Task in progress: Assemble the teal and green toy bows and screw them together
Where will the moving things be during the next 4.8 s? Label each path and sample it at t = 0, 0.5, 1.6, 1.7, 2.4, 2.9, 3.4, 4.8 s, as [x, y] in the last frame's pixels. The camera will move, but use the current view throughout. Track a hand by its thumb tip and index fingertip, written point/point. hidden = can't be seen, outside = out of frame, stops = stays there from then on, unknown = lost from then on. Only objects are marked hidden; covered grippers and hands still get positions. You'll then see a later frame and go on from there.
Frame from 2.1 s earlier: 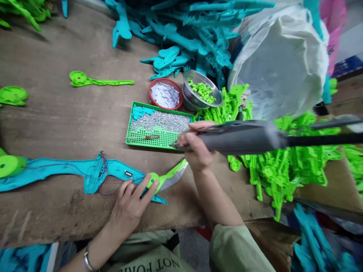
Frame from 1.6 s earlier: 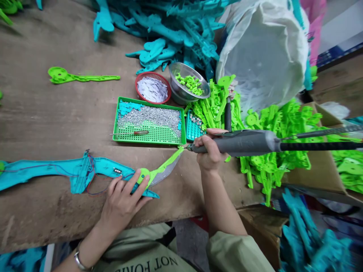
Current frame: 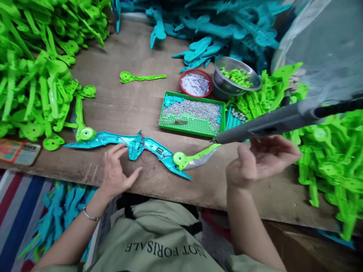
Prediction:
grey electric screwdriver: [269, 123] [296, 124] stops
teal toy bow with green tips: [135, 144] [142, 155] [147, 170] [147, 170] [148, 170] [145, 169] [144, 170] [147, 169]
left hand: [141, 165]/[132, 149] [144, 169]/[142, 158] [171, 190]/[178, 195] [173, 188]/[178, 193] [181, 174]/[179, 177] [175, 167]/[173, 170] [171, 164]/[171, 167] [178, 166]/[184, 165]
right hand: [233, 144]/[262, 137] [183, 172]/[184, 163] [185, 182]/[174, 177] [184, 182]/[173, 178] [182, 177]/[185, 177] [180, 175]/[177, 175] [180, 175]/[179, 181] [186, 180]/[177, 178]

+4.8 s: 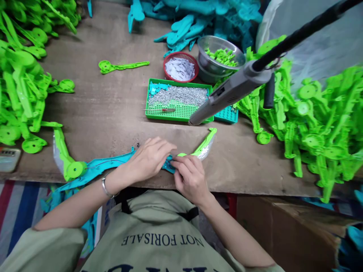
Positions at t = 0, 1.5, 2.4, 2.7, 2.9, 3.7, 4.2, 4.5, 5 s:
teal toy bow with green tips: [136, 159] [150, 161] [156, 156] stops
left hand: [168, 153]/[173, 152] [139, 169]/[139, 156] [157, 143]/[158, 144] [158, 141]/[158, 144] [158, 143]/[160, 145] [156, 151]/[159, 150] [155, 151]/[158, 151] [155, 152]/[157, 152] [151, 156]/[156, 150]
right hand: [177, 167]/[168, 165] [184, 170]/[182, 167] [185, 166]/[183, 161] [173, 164]/[169, 161] [186, 161]/[181, 157] [180, 156]/[172, 152] [176, 163]/[169, 156] [172, 155]/[167, 157] [167, 156]/[161, 157]

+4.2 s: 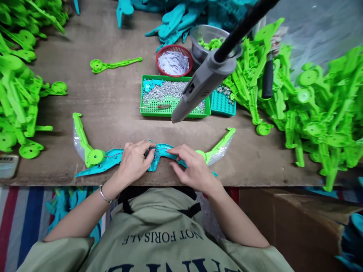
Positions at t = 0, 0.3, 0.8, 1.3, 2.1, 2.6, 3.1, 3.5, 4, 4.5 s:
left hand: [152, 149]/[156, 149] [152, 150]/[154, 150] [149, 154]/[153, 148] [151, 152]/[151, 154] [153, 153]/[152, 155] [153, 154]/[153, 157] [157, 154]/[161, 156] [161, 154]/[161, 150] [161, 153]/[164, 155] [160, 153]/[161, 155]
right hand: [174, 160]/[166, 153] [169, 152]/[165, 155] [164, 154]/[158, 155] [168, 157]/[164, 146] [178, 152]/[170, 146] [167, 151]/[162, 149] [170, 154]/[162, 147] [169, 152]/[162, 153] [173, 148]/[167, 148] [169, 147]/[163, 146]

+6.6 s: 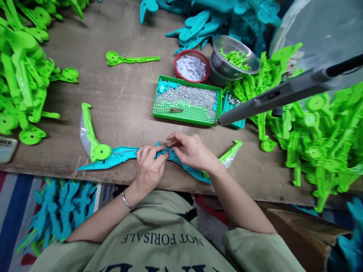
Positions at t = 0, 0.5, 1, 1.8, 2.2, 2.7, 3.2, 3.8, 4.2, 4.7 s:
left hand: [163, 156]/[169, 156] [166, 155]/[168, 156] [164, 159]/[169, 156] [166, 155]/[170, 153] [163, 155]/[171, 152] [166, 154]/[171, 152] [169, 153]/[170, 149] [169, 172]/[173, 161] [165, 167]/[174, 159] [164, 167]/[176, 159]
right hand: [174, 147]/[165, 142] [168, 144]/[166, 145] [171, 154]/[170, 153] [175, 153]/[169, 153] [191, 149]/[184, 146] [189, 165]/[181, 160] [179, 152]/[176, 151] [174, 151]/[169, 147] [190, 148]/[189, 147] [189, 162]/[186, 159]

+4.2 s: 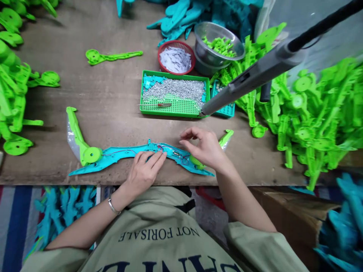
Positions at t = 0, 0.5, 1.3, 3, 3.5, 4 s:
teal toy bow with green tips: [151, 152] [151, 152] [152, 145] [156, 146] stops
teal bow shell half: [123, 4] [123, 4] [123, 4] outside outside [54, 36]
left hand: [158, 163]/[166, 154] [157, 163]/[168, 154] [163, 161]/[171, 150] [163, 159]/[171, 147] [161, 159]/[170, 147] [165, 160]/[172, 150]
right hand: [180, 142]/[179, 141] [181, 156]/[178, 153] [159, 135]/[153, 136] [119, 25]/[114, 29] [129, 20]/[126, 27] [80, 101]/[85, 106]

